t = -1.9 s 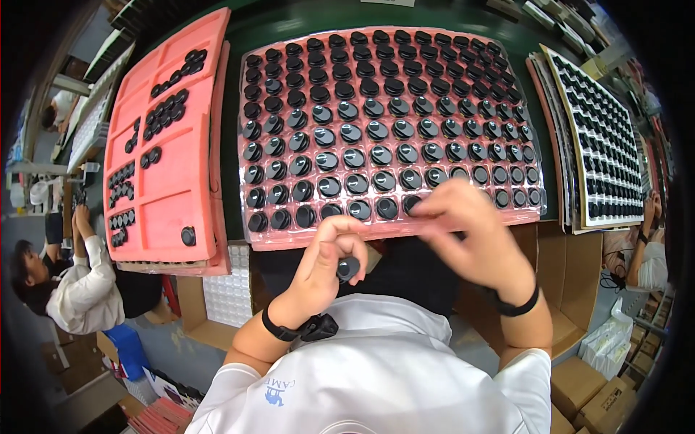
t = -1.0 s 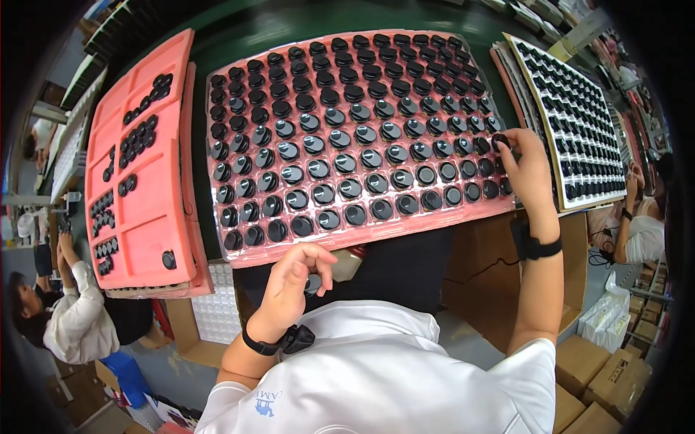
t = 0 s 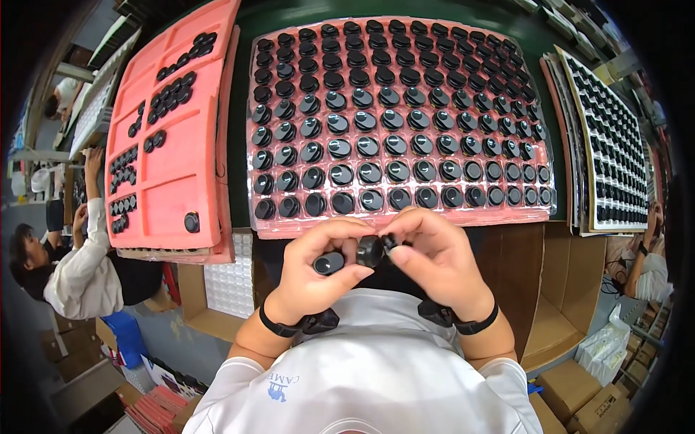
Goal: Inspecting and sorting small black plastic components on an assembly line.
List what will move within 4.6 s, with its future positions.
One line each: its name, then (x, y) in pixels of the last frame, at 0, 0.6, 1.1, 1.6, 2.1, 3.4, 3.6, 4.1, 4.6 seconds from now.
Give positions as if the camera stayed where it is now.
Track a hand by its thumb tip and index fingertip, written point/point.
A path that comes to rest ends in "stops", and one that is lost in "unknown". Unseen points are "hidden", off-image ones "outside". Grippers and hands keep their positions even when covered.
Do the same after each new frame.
handful of black oval caps: (328, 263) (323, 250) (327, 266) (326, 271) (325, 271) (346, 261) (347, 262) (353, 262) (359, 263)
round black base: (369, 251) (360, 246) (364, 248) (365, 254) (363, 257) (543, 154) stops
black oval cap with logo: (389, 244) (404, 235) (382, 247) (379, 249) (385, 242) (543, 150) stops
left hand: (371, 271)/(366, 229) (350, 267)/(361, 223) (368, 266)/(359, 226) (366, 274)/(361, 234) (364, 275)/(358, 234) (330, 255)/(370, 231) (324, 248)/(373, 232) (350, 247)/(384, 210) (346, 247)/(380, 223)
right hand: (395, 252)/(388, 233) (429, 225)/(387, 222) (386, 262)/(386, 218) (392, 250)/(384, 220) (371, 276)/(370, 226) (547, 156)/(549, 144) (546, 159)/(550, 145) (382, 272)/(374, 249) (492, 178)/(493, 162)

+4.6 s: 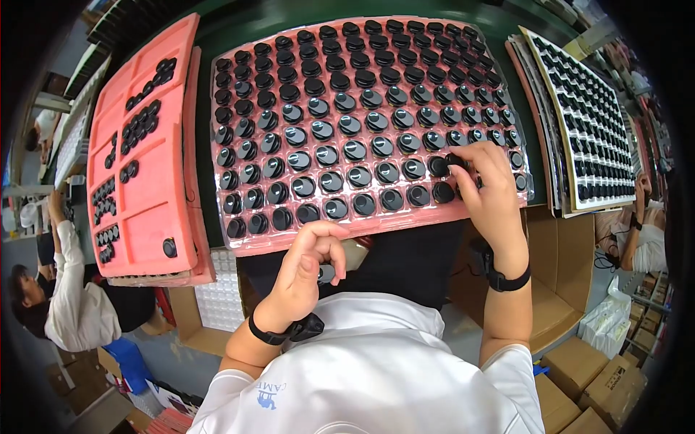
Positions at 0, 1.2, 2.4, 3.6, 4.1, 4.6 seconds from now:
handful of black oval caps: (325, 273) (305, 270) (305, 282) hidden (305, 267) (299, 270)
round black base: (438, 166) (340, 261) (340, 267) (331, 307) (343, 257) (441, 169)
black oval cap with logo: (456, 162) (380, 240) (349, 259) (370, 300) (352, 254) (444, 165)
left hand: (307, 260)/(344, 231) (332, 285)/(342, 240) (348, 283)/(336, 248) (294, 309)/(365, 285) (323, 272)/(351, 234) (287, 250)/(325, 240)
right hand: (459, 171)/(458, 155) (407, 226)/(367, 216) (358, 271)/(354, 228) (352, 360)/(348, 325) (357, 265)/(361, 236) (447, 173)/(453, 158)

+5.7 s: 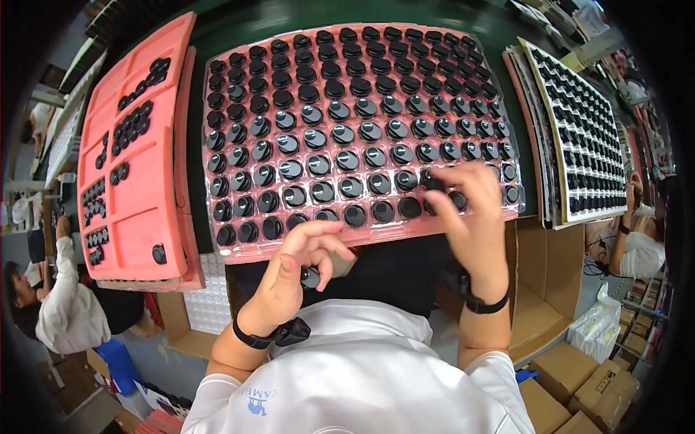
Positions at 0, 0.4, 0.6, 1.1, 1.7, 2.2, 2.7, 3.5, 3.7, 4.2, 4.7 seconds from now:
round black base: hidden (442, 192) (366, 261) (335, 265) (334, 273) (336, 271) (330, 269) (460, 175) stops
black oval cap with logo: (437, 186) (444, 188) (377, 257) (386, 243) (346, 268) (366, 261) (346, 265) (463, 170) (461, 172) (455, 174) (455, 174)
left hand: (280, 259)/(339, 221) (338, 277)/(342, 239) (361, 279)/(354, 238) (343, 286)/(332, 244) (343, 286)/(332, 250) (342, 288)/(333, 252) (339, 287)/(327, 245) (306, 269)/(329, 232) (293, 265)/(327, 234) (278, 247)/(341, 214) (278, 256)/(335, 213)
right hand: (431, 198)/(439, 178) (445, 203)/(449, 187) (385, 258)/(382, 236) (408, 227)/(371, 229) (347, 274)/(342, 243) (359, 270)/(350, 235) (348, 281)/(349, 242) (470, 183)/(473, 170) (468, 182)/(470, 170) (401, 243)/(406, 219) (363, 269)/(358, 245)

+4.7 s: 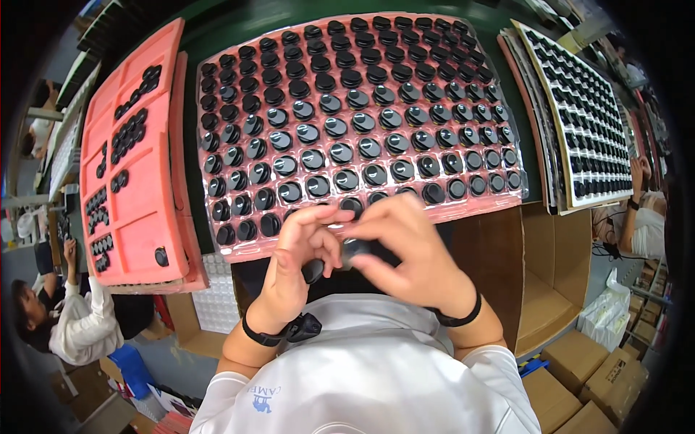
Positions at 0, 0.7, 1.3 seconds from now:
round black base: (457, 189) (457, 192) (335, 262)
black oval cap with logo: (354, 252) (461, 190) (375, 251)
left hand: (273, 252)/(332, 206) (314, 269)/(337, 232) (346, 286)/(338, 244)
right hand: (363, 262)/(355, 237) (461, 204)/(465, 186) (375, 258)/(359, 244)

